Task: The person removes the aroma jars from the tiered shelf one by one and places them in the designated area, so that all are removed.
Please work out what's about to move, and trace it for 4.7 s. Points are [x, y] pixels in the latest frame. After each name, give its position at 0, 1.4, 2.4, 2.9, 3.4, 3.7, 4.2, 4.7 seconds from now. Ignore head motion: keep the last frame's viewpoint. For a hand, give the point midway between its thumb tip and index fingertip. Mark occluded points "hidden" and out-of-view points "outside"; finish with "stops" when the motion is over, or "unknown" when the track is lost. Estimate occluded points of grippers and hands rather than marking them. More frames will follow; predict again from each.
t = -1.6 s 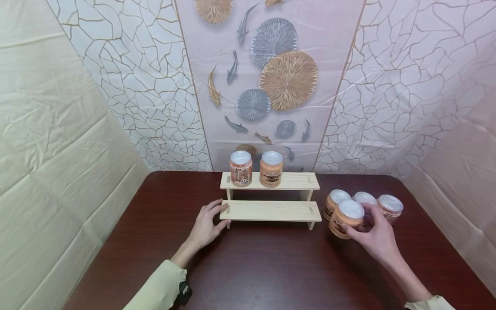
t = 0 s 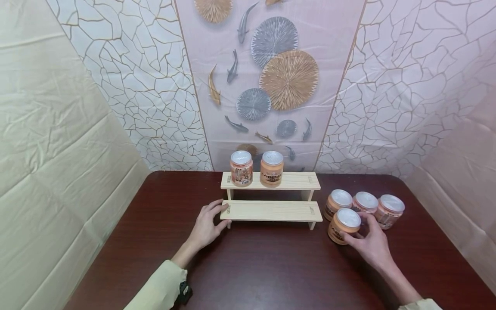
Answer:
orange aroma jar with white lid: [271, 170] [271, 170] [272, 170] [271, 170] [276, 170] [282, 170] [296, 172] [315, 173]
right hand: [353, 224] [297, 178] [277, 165] [277, 165] [281, 165] [288, 166] [302, 167] [322, 169]

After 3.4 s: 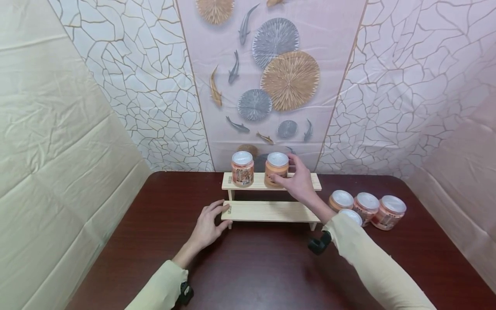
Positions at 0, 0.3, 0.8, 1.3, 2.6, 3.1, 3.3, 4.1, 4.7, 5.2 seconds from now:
orange aroma jar with white lid: [277, 171] [283, 171] [297, 173] [316, 174] [361, 186] [374, 195] [379, 198] [384, 216] [381, 225] [376, 228]
right hand: [282, 165] [289, 166] [303, 168] [323, 169] [370, 179] [384, 189] [389, 193] [395, 211] [390, 221] [384, 226]

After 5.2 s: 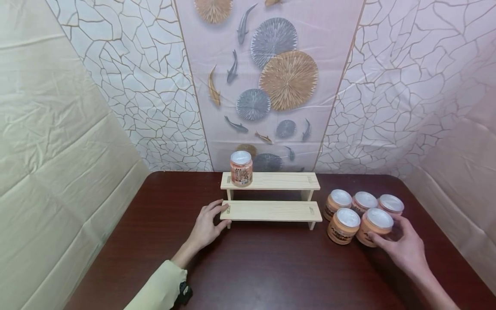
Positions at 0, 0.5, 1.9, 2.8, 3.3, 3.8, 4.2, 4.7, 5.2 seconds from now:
right hand: [382, 225] [379, 227] [358, 196] [274, 173] [257, 169] [251, 167] [246, 166] stops

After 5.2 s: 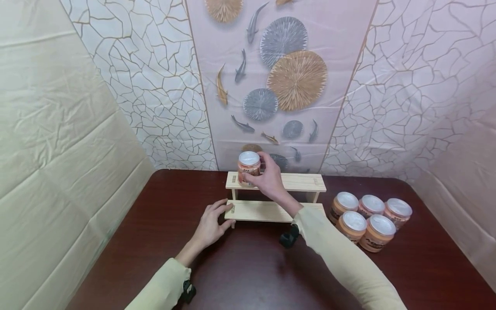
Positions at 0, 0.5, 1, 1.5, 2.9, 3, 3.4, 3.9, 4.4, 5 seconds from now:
red-orange patterned aroma jar with white lid: [249, 169] [260, 166] [277, 166] [294, 168] [354, 177] [357, 178] [375, 183] [395, 193] [409, 204] [420, 217]
right hand: [253, 165] [265, 162] [282, 161] [299, 163] [360, 170] [365, 172] [384, 178] [403, 188] [417, 200] [427, 212]

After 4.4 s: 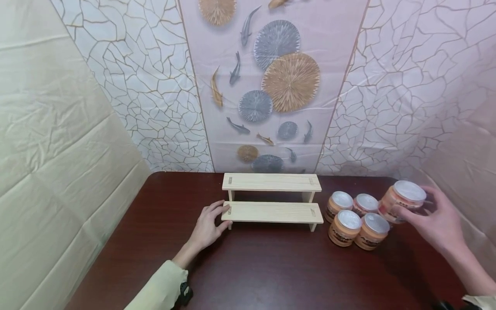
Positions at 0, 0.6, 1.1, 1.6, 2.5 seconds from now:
red-orange patterned aroma jar with white lid: [401, 202] [412, 214] [416, 221] [411, 229] [402, 235]
right hand: [409, 197] [419, 209] [423, 218] [421, 224] [412, 230]

